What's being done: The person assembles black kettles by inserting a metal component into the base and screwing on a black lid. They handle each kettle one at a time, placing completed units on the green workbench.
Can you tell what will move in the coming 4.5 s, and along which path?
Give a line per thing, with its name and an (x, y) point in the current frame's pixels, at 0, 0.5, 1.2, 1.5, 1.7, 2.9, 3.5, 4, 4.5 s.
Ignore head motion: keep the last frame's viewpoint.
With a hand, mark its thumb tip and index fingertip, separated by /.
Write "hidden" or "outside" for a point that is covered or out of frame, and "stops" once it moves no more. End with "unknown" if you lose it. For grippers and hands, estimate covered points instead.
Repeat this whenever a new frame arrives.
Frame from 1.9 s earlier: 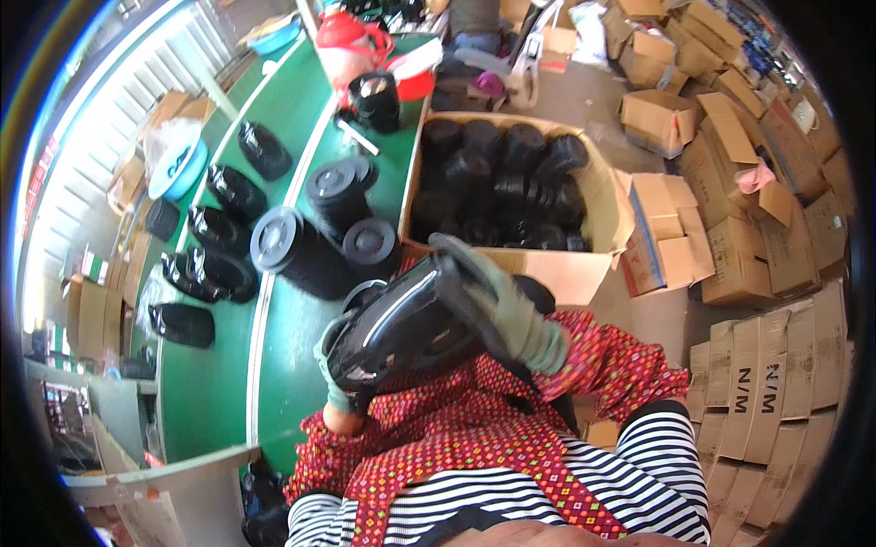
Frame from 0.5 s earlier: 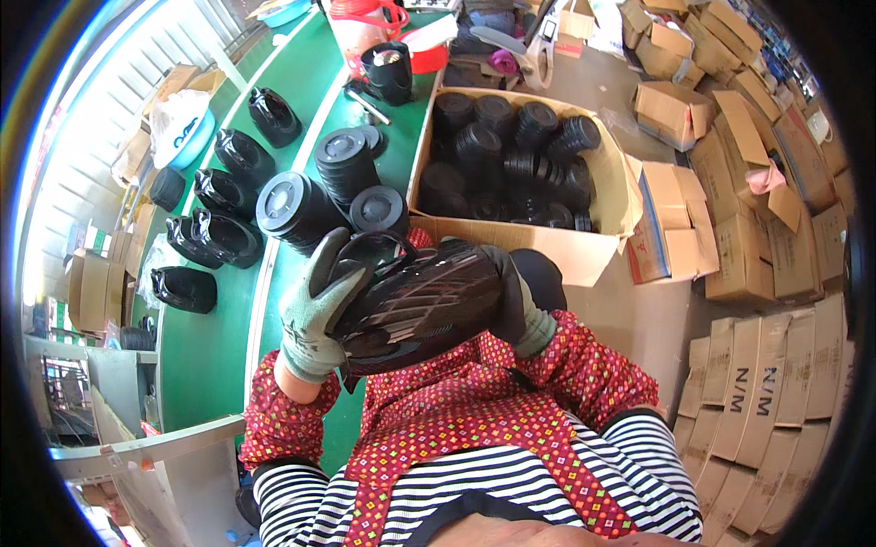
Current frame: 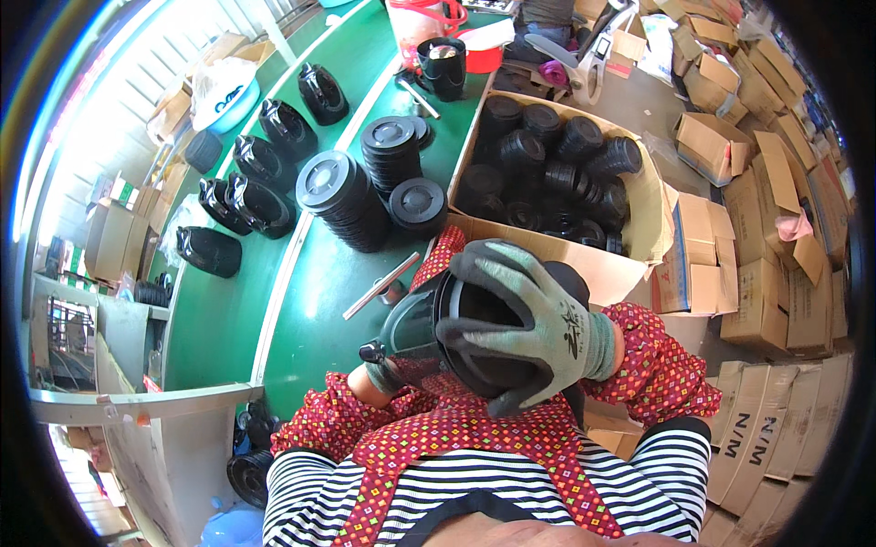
glossy black kettle: (445, 332) (452, 286) (443, 302) (449, 300) (446, 298) (486, 303) (552, 344) (534, 337) (515, 328)
metal T-handle wrench: (385, 287) (385, 287) (385, 287) (385, 287) (385, 287) (414, 256) hidden hidden (511, 241)
round black base lid: (493, 332) (516, 285) hidden hidden hidden (483, 272) hidden hidden (511, 312)
left hand: (433, 315)/(452, 291) (393, 281)/(383, 236) (417, 362)/(430, 273) (449, 353)/(454, 304) (448, 349)/(453, 302) (384, 293)/(390, 257) (517, 256)/(543, 248) (558, 246)/(567, 221) (502, 252)/(499, 201)
right hand: (494, 411)/(445, 336) (505, 278)/(510, 239) (476, 339)/(445, 291) (488, 340)/(452, 304) (484, 342)/(451, 290) (506, 281)/(492, 256) (486, 266)/(475, 250) (490, 278)/(484, 259) (503, 268)/(495, 246)

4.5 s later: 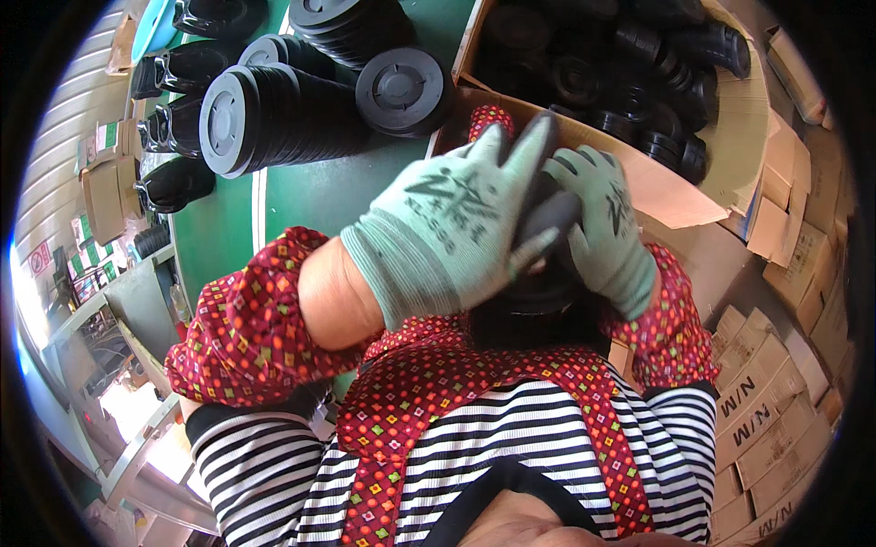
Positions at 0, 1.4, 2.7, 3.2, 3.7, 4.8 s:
glossy black kettle: (531, 312) (588, 329) (547, 271) (548, 261) (561, 208) (211, 151)
metal T-handle wrench: (537, 257) hidden (480, 201) (354, 228) (322, 252) (322, 252)
round black base lid: (531, 284) hidden (544, 247) (543, 250) (551, 359) hidden
left hand: (528, 215)/(535, 113) (614, 297)/(667, 216) (498, 202)/(524, 143) (393, 215)/(382, 180) (437, 365)/(418, 322) (214, 202)/(201, 232)
right hand: (533, 208)/(526, 167) (466, 190)/(428, 187) (592, 221)/(561, 149) (550, 310)/(573, 250) (606, 207)/(522, 175) (456, 233)/(443, 214)

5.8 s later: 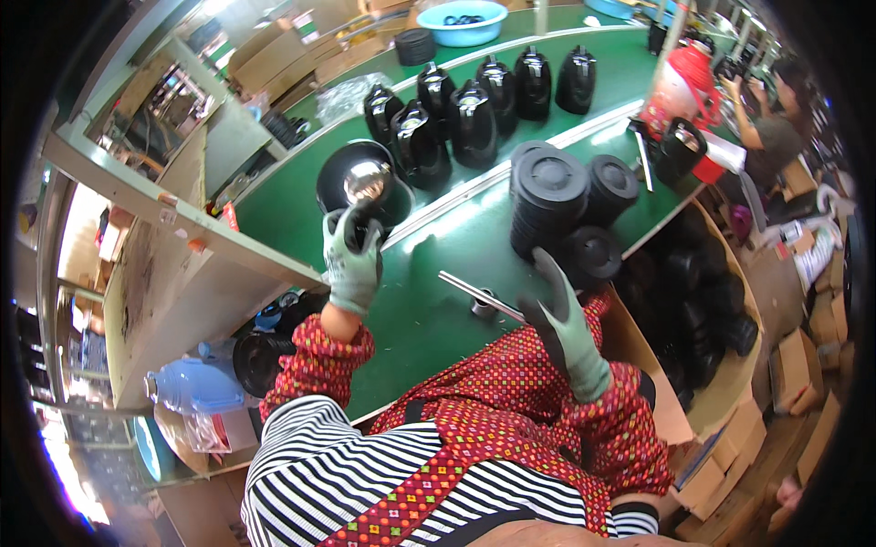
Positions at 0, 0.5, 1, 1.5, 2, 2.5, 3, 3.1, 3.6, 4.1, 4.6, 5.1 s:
glossy black kettle: (363, 187) (580, 335) (525, 369) (488, 317) (522, 340) (559, 375) (586, 374) (589, 377) (589, 379) (599, 378) (594, 365) (569, 381)
round black base lid: (595, 254) (595, 254) (595, 254) (590, 250) (610, 337) (641, 408) (650, 410) (654, 412) (651, 430) (647, 420) (653, 412) (639, 418)
left hand: (373, 228)/(362, 204) (493, 361)/(510, 326) (510, 361)/(527, 310) (460, 352)/(476, 320) (493, 366)/(514, 335) (516, 391)/(537, 354) (537, 356)/(547, 294) (537, 361)/(549, 300) (543, 362)/(561, 312) (558, 349)/(583, 330) (554, 336)/(574, 309) (557, 375)/(584, 358)
right hand: (522, 296)/(539, 255) (604, 344)/(581, 321) (603, 377)/(560, 354) (570, 268)/(592, 223) (621, 353)/(636, 297) (622, 437)/(659, 366) (661, 432)/(675, 357) (662, 430)/(672, 354) (667, 431)/(673, 358) (646, 400)/(641, 357) (645, 409)/(665, 354) (573, 464)/(635, 383)

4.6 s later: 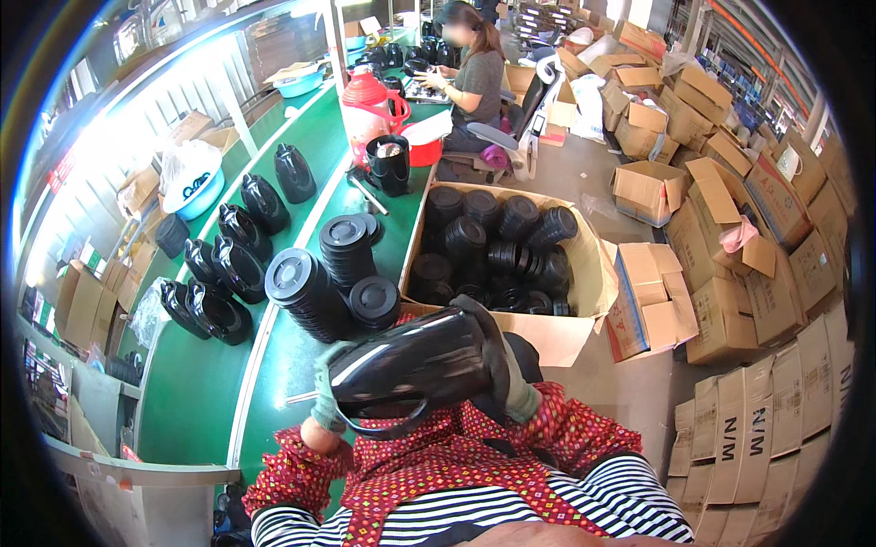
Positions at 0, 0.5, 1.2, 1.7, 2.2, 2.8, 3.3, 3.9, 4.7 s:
glossy black kettle: (411, 366) (404, 392) (394, 371) (413, 374) (417, 373) (471, 392) (454, 410) (504, 384) (429, 365)
metal T-handle wrench: (301, 398) (301, 398) (301, 398) (301, 398) (301, 398) (301, 398) (338, 367) (380, 361) (446, 350)
round black base lid: (486, 350) (438, 365) hidden hidden hidden (460, 342) (443, 363) (440, 348) (436, 328)
left hand: (378, 374)/(377, 345) (407, 395)/(418, 367) (355, 356)/(347, 340) (397, 428)/(392, 354) (419, 419)/(417, 375) (375, 431)/(378, 395) (317, 399)/(317, 369) (468, 337)/(487, 312) (496, 400)/(504, 381)
right hand: (478, 354)/(459, 309) (455, 437)/(416, 352) (447, 364)/(442, 325) (460, 402)/(416, 364) (453, 403)/(423, 368) (478, 326)/(475, 332) (459, 367)/(468, 363) (442, 331)/(428, 316) (440, 356)/(430, 343)

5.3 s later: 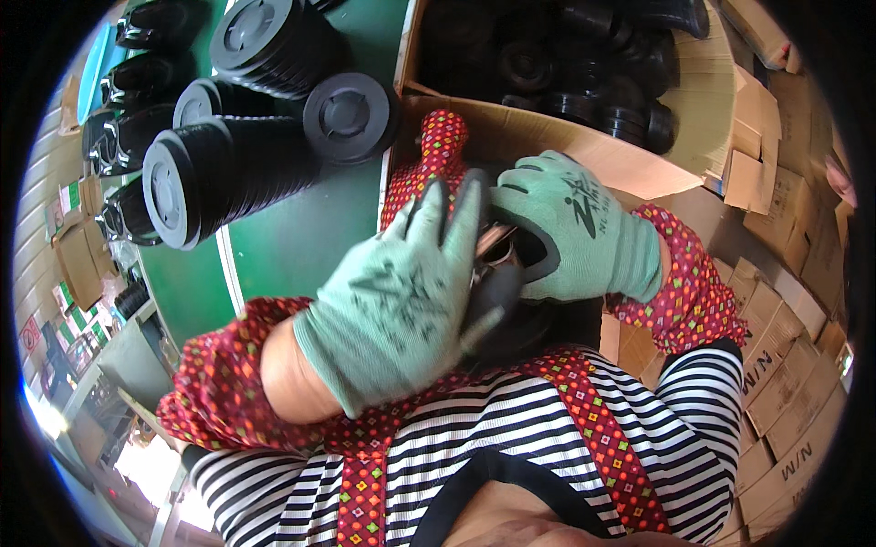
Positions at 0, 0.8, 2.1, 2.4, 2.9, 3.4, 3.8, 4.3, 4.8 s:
glossy black kettle: (520, 325) (493, 289) (211, 247) (178, 230) (140, 261) (146, 239) stops
metal T-handle wrench: (494, 248) (493, 237) (328, 242) stops
round black base lid: (513, 290) (479, 274) hidden hidden hidden hidden hidden hidden hidden
glossy black kettle: hidden outside outside outside outside outside outside (225, 0) (103, 61)
left hand: (473, 304)/(469, 182) (460, 204)/(447, 181) (204, 312)/(209, 301) (168, 259)/(167, 252) (126, 220)/(108, 221) outside outside outside unknown
right hand: (501, 286)/(490, 215) (502, 265)/(510, 176) (356, 179)/(344, 157) (400, 84)/(395, 64) outside outside outside outside outside

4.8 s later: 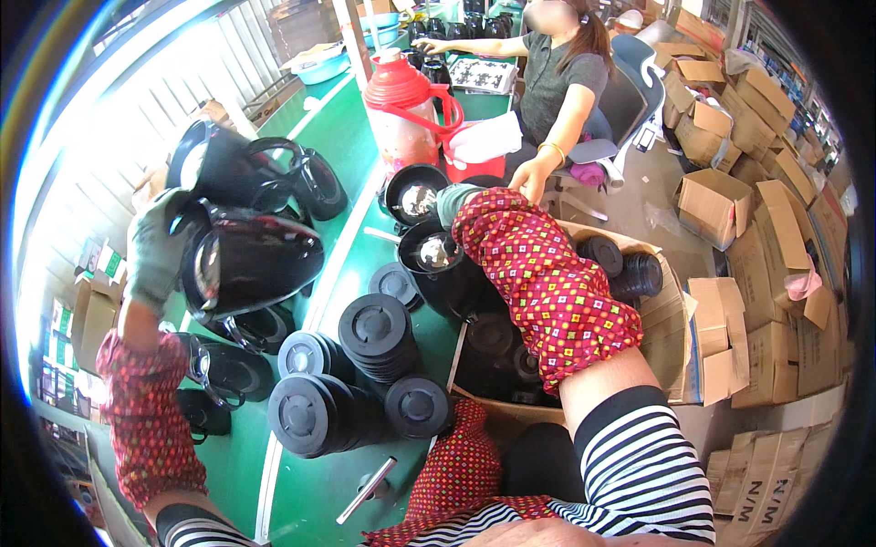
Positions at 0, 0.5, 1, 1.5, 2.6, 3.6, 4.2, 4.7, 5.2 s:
glossy black kettle: (226, 167) (123, 350) (170, 473) (223, 522) outside outside stops
glossy black kettle: (249, 260) (177, 438) (233, 530) outside outside stops
glossy black kettle: (416, 198) (430, 184) (409, 132) (173, 485) (251, 447) (255, 435) (256, 439) (236, 475) (236, 475)
glossy black kettle: (441, 263) (452, 249) (467, 243) outside (291, 509) (276, 524) stops
glossy black kettle: (483, 186) hidden hidden hidden (270, 486) (263, 496) (230, 537) outside outside
left hand: (184, 227)/(186, 196) (113, 415)/(105, 387) (196, 506)/(182, 485) (250, 534)/(243, 523) outside (238, 445)/(237, 439) (235, 453)/(223, 440) outside/(302, 544) (433, 540)/(425, 511)
right hand: (448, 218)/(437, 201) (462, 210)/(454, 198) (497, 144)/(465, 125) (243, 531)/(199, 507) (289, 481)/(281, 457) (336, 492)/(309, 476) (311, 507)/(294, 501) outside outside/(421, 531)

